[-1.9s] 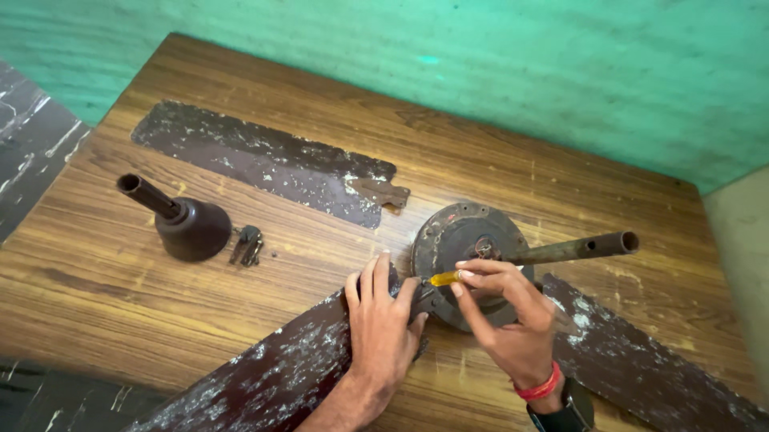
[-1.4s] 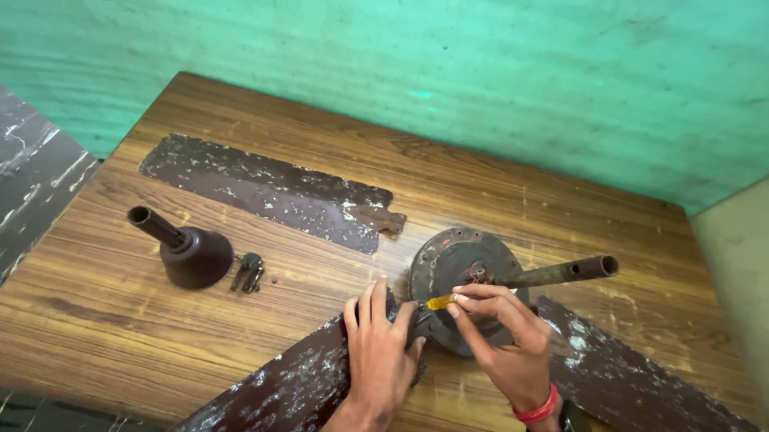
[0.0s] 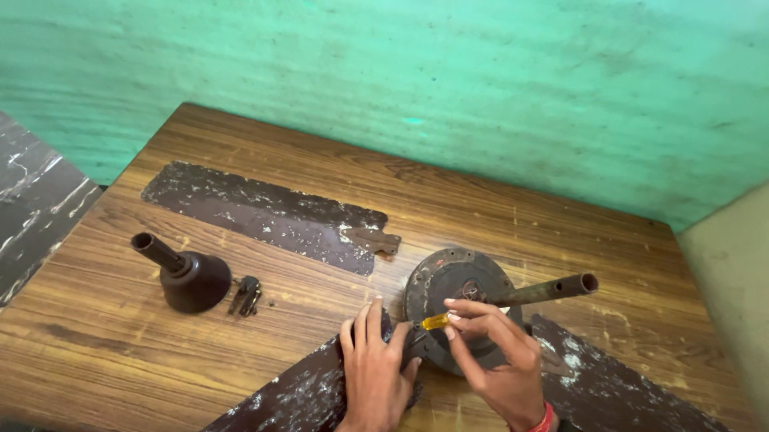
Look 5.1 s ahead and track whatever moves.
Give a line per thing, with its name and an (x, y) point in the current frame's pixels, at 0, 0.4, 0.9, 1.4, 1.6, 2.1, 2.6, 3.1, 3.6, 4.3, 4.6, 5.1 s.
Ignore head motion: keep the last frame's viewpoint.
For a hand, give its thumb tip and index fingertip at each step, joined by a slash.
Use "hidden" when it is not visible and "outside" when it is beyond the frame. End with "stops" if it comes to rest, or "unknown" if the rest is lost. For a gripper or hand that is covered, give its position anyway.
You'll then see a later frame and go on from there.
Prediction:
yellow-handled screwdriver: (435, 322) (435, 323) (435, 322) (436, 323) (435, 323) (435, 322) (432, 325) (431, 325) (435, 324) (504, 331) stops
left hand: (416, 366)/(406, 319) (416, 367)/(408, 319) (416, 367)/(407, 319) (415, 368)/(407, 319) (415, 367)/(407, 320) (415, 368)/(407, 320) (414, 367)/(405, 320) (413, 366)/(407, 317) (415, 365)/(409, 317) (412, 365)/(405, 328) (410, 362)/(399, 336) (409, 365)/(397, 342)
right hand: (451, 331)/(457, 323) (450, 329)/(457, 323) (451, 330)/(457, 322) (452, 329)/(460, 323) (451, 329)/(458, 321) (449, 329)/(455, 308) (439, 335)/(435, 301) (438, 334)/(442, 311) (442, 329)/(449, 308) (487, 327)/(498, 312) (480, 314)/(498, 292) (484, 312)/(486, 296)

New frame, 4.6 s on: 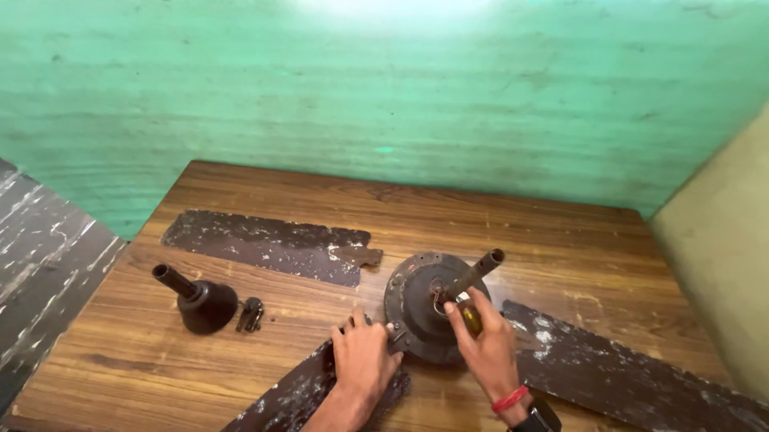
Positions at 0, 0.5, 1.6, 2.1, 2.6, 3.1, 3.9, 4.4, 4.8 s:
yellow-handled screwdriver: (470, 318) (474, 314) (460, 326) (461, 333) stops
ceiling fan motor with downrod and two blades: (436, 307) (436, 307) (421, 318) stops
brown fan blade with chipped paint: (268, 246) (268, 246) (268, 246) (268, 246) (268, 246) (264, 233) (255, 247) (251, 254) (251, 246)
left hand: (398, 358)/(387, 335) (396, 360)/(384, 340) (394, 390)/(380, 357) (368, 296)/(365, 299) (361, 274)/(369, 275) (376, 258)/(389, 260) (331, 279)/(349, 280) (324, 294)/(345, 298) (318, 283)/(343, 290)
right hand: (449, 303)/(466, 284) (454, 302)/(456, 288) (434, 316)/(439, 295) (435, 322)/(441, 300) stops

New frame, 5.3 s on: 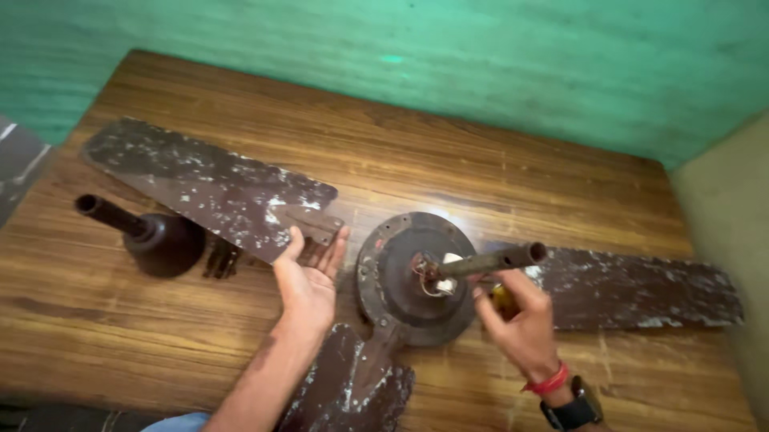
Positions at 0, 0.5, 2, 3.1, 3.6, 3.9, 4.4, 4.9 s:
yellow-handled screwdriver: (501, 296) (515, 307) (399, 275) (432, 330) (499, 320) (522, 313) (501, 300) (527, 298)
brown fan blade with chipped paint: (213, 188) (243, 187) (247, 172) (292, 143) (295, 141) (295, 140) (294, 142) (290, 146)
left hand: (293, 227)/(318, 225) (328, 230)/(328, 224) (344, 225)/(343, 226) (370, 219)/(366, 208) (373, 218)/(369, 209) (372, 216)/(371, 211) stops
right hand: (479, 292)/(475, 271) (490, 307)/(492, 292) (351, 302)/(356, 302) (390, 336)/(378, 322) (453, 325)/(442, 317) (483, 314)/(471, 314) (458, 297)/(461, 281) (487, 249)/(493, 230)

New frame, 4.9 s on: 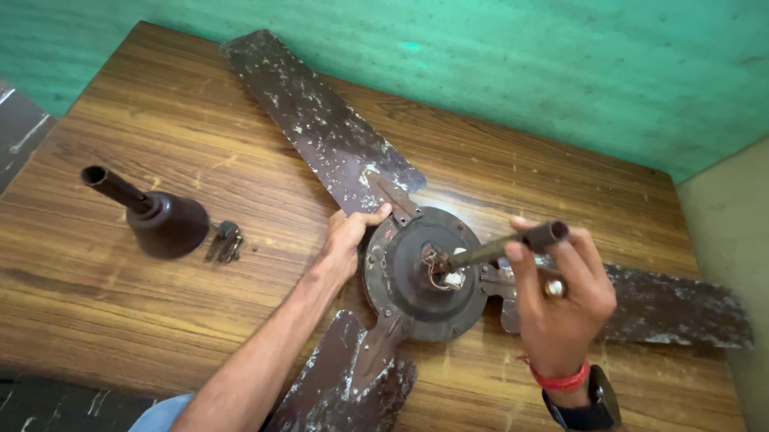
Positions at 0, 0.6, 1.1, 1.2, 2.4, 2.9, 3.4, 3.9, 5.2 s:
yellow-handled screwdriver: (553, 289) (533, 270) (522, 285) (518, 289) (583, 331) (581, 326) (576, 305) (479, 259) (452, 251)
ceiling fan motor with downrod and two blades: (427, 272) (429, 274) (423, 282) (417, 290) (416, 312) stops
brown fan blade with chipped paint: (322, 122) (322, 127) (320, 127) (322, 130) (335, 136) (325, 113) (346, 122) (341, 125) (347, 131)
left hand: (387, 208)/(386, 206) (383, 215)/(380, 205) (375, 219)/(375, 214) (376, 224)/(375, 218) (374, 243)/(374, 235) (366, 226)/(369, 217) (375, 234)/(373, 228) stops
right hand: (513, 239)/(521, 220) (481, 231)/(493, 220) (470, 241)/(482, 229) (466, 244)/(477, 231) (498, 344)/(500, 316) (495, 340)/(497, 311) (526, 367)/(495, 300) (449, 254)/(443, 230) (419, 249)/(415, 235)

